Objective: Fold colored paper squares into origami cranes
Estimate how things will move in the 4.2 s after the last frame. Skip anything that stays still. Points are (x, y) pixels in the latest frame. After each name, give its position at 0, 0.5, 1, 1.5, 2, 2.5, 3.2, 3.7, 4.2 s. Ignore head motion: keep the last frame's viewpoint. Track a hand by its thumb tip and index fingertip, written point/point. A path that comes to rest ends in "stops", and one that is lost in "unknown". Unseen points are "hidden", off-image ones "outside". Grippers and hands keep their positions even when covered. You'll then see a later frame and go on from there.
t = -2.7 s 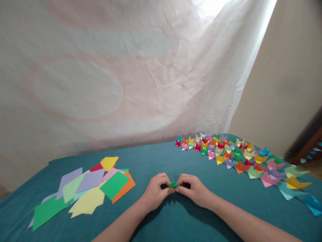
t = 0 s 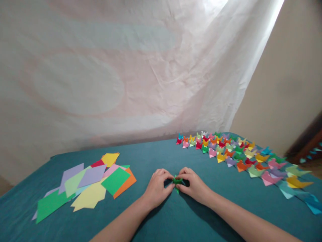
green origami crane: (177, 182) (177, 182) (176, 182) (183, 162) (191, 147) stops
orange paper square: (127, 183) (127, 183) (127, 183) (127, 183) (127, 183) (127, 183) (127, 183) (127, 183) (131, 175)
left hand: (174, 184)/(177, 181) (173, 185)/(176, 181) (168, 184)/(175, 179) (166, 183)/(174, 178) (165, 183)/(174, 179) (166, 183)/(174, 180) (166, 185)/(174, 181) (165, 184)/(171, 177) (133, 188)/(136, 188)
right hand: (178, 186)/(174, 183) (176, 195)/(173, 177) (183, 182)/(181, 179) (188, 161)/(187, 164) (194, 148)/(193, 149) (195, 148)/(194, 150) (190, 150)/(191, 146) (178, 189)/(174, 191) (180, 189)/(175, 189)

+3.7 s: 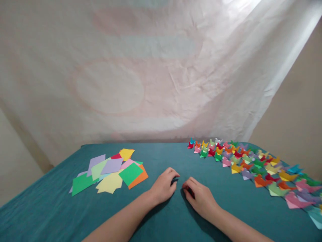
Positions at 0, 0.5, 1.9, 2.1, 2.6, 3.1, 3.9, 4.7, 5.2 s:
orange paper square: (140, 178) (144, 170) (175, 193) (181, 195) (178, 193) (178, 187) (177, 185) (180, 186) (180, 191)
orange paper square: hidden hidden hidden hidden (176, 192) (161, 172) (127, 175) stops
left hand: (175, 183)/(181, 178) (146, 181)/(149, 182) (169, 179)/(167, 176) (178, 182)/(174, 179) (174, 178)/(171, 178) (159, 166)/(157, 163) (131, 169)/(132, 163) (172, 184)/(176, 182) (172, 190)/(175, 193)
right hand: (188, 191)/(183, 191) (189, 191)/(184, 190) (192, 181)/(185, 182) (192, 181)/(187, 184) (187, 182)/(185, 188) (187, 180)/(186, 184) (187, 180)/(186, 183) (187, 187)/(184, 187) (188, 194)/(182, 193)

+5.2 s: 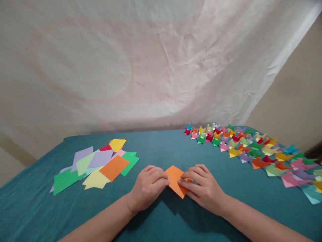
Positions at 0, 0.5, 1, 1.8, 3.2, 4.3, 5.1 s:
left hand: (167, 182)/(171, 185) (172, 186)/(173, 188) (174, 189)/(172, 184) (186, 217)/(187, 186) (177, 202)/(186, 186) (171, 184)/(178, 177) (172, 188)/(178, 179)
right hand: (185, 185)/(179, 184) (183, 190)/(183, 192) (186, 176)/(189, 181) (187, 175)/(188, 179) (195, 189)/(183, 185) (193, 185)/(185, 181) (193, 183)/(184, 180)

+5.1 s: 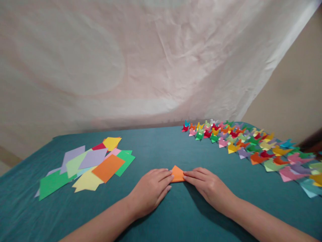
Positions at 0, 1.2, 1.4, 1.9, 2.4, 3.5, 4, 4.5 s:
left hand: (170, 188)/(176, 178) (174, 195)/(180, 178) (174, 195)/(180, 179) (175, 197)/(181, 180) (177, 200)/(182, 181) (176, 195)/(181, 182) stops
right hand: (192, 182)/(182, 179) (192, 183)/(181, 179) (192, 182)/(182, 179) (192, 184)/(181, 179) (192, 188)/(180, 181) (194, 187)/(180, 182) (204, 183)/(193, 184) (200, 177)/(189, 175)

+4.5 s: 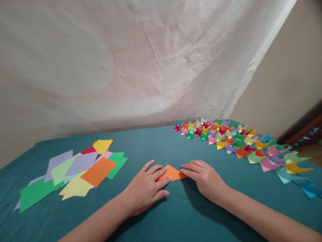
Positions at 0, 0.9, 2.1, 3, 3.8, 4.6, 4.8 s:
orange paper square: (173, 173) (168, 175) (167, 177) (167, 176) stops
left hand: (169, 193)/(173, 180) (166, 197)/(170, 183) (161, 187)/(165, 175) (161, 185)/(164, 171) (167, 204)/(169, 180) (180, 233)/(176, 189) unknown
right hand: (191, 174)/(181, 172) (185, 184)/(173, 181) (186, 181)/(173, 181) (172, 170)/(168, 168) (173, 171)/(169, 169) (173, 170)/(169, 166) (173, 170)/(169, 165)

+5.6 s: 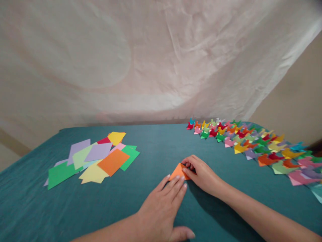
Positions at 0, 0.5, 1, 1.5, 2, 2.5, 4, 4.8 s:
right hand: (186, 168)/(182, 166) (185, 168)/(180, 166) (185, 168)/(180, 166) (191, 177)/(187, 166) (190, 177)/(185, 173) (183, 185)/(177, 184) (190, 177)/(190, 183) (186, 170)/(191, 177)

